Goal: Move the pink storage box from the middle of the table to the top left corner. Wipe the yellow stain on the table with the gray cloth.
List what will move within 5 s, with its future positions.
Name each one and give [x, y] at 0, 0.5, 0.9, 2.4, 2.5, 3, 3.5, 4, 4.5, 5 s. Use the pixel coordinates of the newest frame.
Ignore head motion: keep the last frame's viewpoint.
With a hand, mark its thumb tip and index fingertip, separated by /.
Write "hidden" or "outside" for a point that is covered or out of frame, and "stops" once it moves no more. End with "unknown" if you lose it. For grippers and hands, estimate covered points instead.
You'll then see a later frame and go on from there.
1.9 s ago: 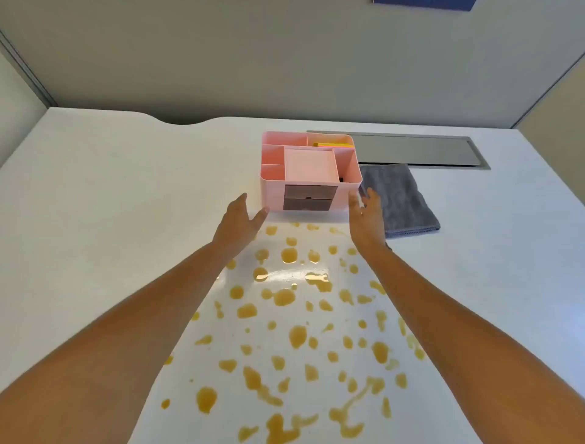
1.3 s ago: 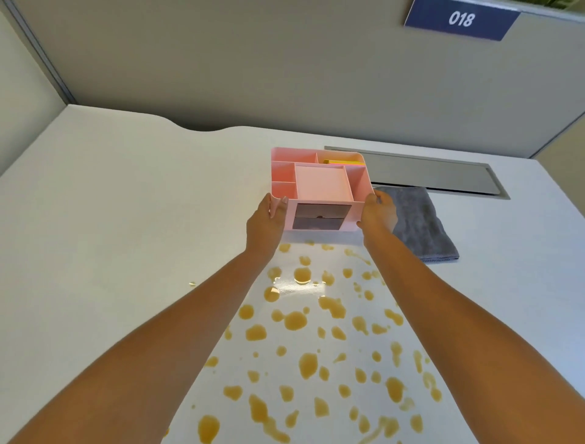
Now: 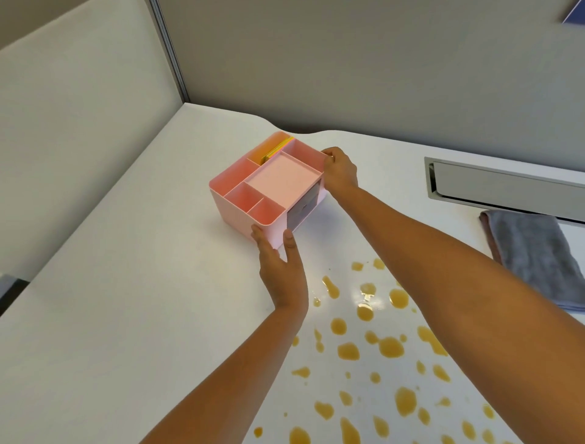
gray cloth: [536, 259] [536, 259] [536, 259] [490, 339] [535, 337] [519, 314] [517, 307] [357, 269] [382, 285] [434, 304]
left hand: [287, 232]/[256, 220] [315, 231]/[282, 213] [319, 236]/[286, 220] outside [539, 339]/[512, 299] [252, 287]/[254, 267] [250, 286]/[255, 264] stops
right hand: [331, 156]/[323, 155] [305, 160]/[317, 153] [391, 214]/[413, 193] outside outside [513, 287]/[527, 272] [480, 278]/[506, 264] [315, 263]/[328, 232] [350, 276]/[353, 248] [395, 287]/[403, 260]

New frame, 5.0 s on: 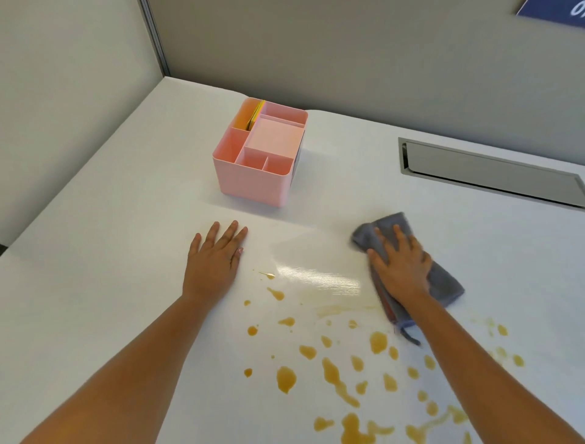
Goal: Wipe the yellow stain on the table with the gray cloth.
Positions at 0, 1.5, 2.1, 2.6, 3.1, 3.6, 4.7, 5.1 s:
gray cloth: [405, 270] [259, 376] [484, 366] [389, 411] [539, 380] [325, 330] [286, 333] [332, 256]
left hand: [237, 248]/[243, 229] [237, 251]/[242, 228] [237, 251]/[243, 231] [235, 251]/[242, 232] [236, 251]/[242, 231] [233, 253]/[237, 232] [233, 243]/[231, 221] [232, 243]/[230, 220]
right hand: [371, 249]/[378, 226] [215, 411]/[214, 366] [446, 335]/[455, 307] [344, 419]/[343, 373] [506, 337]/[520, 327] [291, 343]/[292, 315] [245, 357]/[238, 325] [296, 244]/[303, 226]

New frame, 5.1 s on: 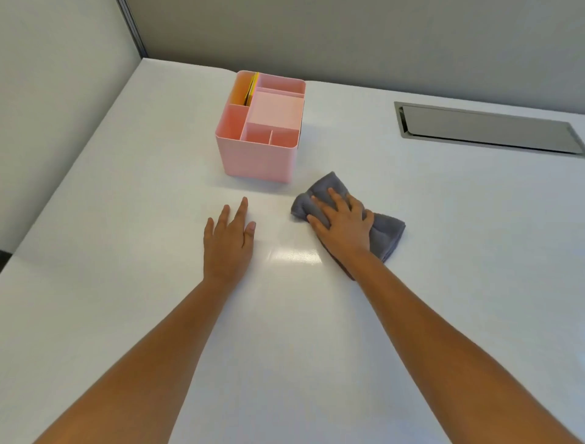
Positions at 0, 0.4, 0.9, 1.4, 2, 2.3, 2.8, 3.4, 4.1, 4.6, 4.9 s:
gray cloth: [347, 224] [326, 244] [416, 216] [383, 257] [485, 298] [334, 341] [569, 339] [317, 303] [355, 219] [351, 223] [317, 268]
left hand: [247, 222]/[241, 200] [242, 234]/[251, 212] [242, 236]/[251, 216] [243, 236]/[251, 215] [239, 236]/[249, 214] [239, 236]/[250, 214] [240, 235]/[245, 217] [241, 236]/[248, 214] [240, 228]/[241, 210] [249, 224]/[243, 207] [251, 222]/[244, 205]
right hand: [311, 216]/[314, 199] [294, 244]/[288, 225] [382, 194]/[393, 181] [350, 261]/[346, 244] [448, 271]/[460, 258] [299, 357]/[296, 322] [543, 299]/[551, 288] [282, 335]/[282, 306] [335, 215]/[325, 200] [319, 226]/[318, 205] [300, 297]/[288, 285]

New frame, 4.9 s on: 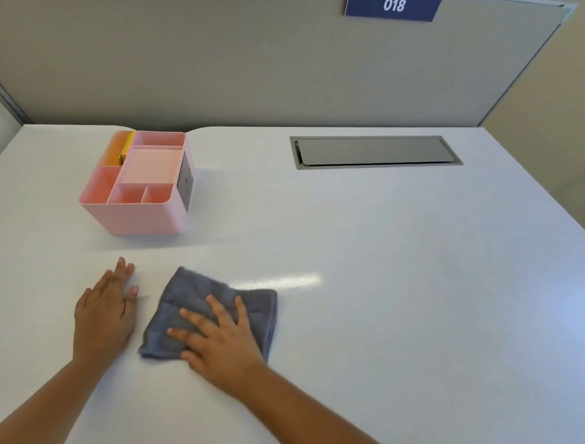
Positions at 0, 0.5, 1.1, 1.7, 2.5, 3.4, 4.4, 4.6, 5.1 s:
gray cloth: [212, 319] [418, 295] [270, 379] [359, 410] [372, 338] [266, 267] [317, 299] [321, 299] [330, 288]
left hand: [132, 286]/[128, 266] [134, 287]/[127, 265] [129, 290]/[127, 268] [129, 290]/[128, 265] [132, 290]/[128, 265] [134, 287]/[128, 266] [265, 305]/[262, 296] [310, 298]/[293, 296] [311, 283]/[308, 291]
right hand: [189, 357]/[182, 344] [389, 281]/[392, 262] [245, 417]/[233, 384] [321, 396]/[330, 361] [339, 316]/[356, 293] [246, 261]/[255, 250] [344, 283]/[353, 267] [346, 282]/[357, 275] [351, 270]/[350, 266]

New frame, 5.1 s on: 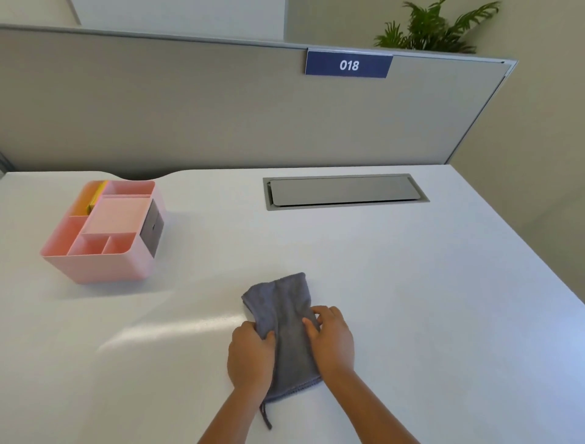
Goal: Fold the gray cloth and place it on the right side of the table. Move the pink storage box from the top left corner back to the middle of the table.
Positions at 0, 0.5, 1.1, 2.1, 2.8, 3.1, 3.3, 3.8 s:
pink storage box: [107, 229] [107, 229] [107, 229] [120, 228] [238, 227] [242, 223] stops
gray cloth: [284, 335] [320, 247] [326, 239] stops
left hand: [268, 329]/[264, 337] [306, 247]/[290, 243] [313, 266]/[304, 242] [103, 245]/[86, 250] [190, 231]/[187, 219] [195, 221]/[190, 218] [193, 217]/[187, 212] [194, 215]/[193, 214]
right hand: [309, 314]/[309, 309] [349, 230]/[350, 229] [328, 249]/[337, 234] [283, 283]/[295, 250] [285, 222]/[282, 235] stops

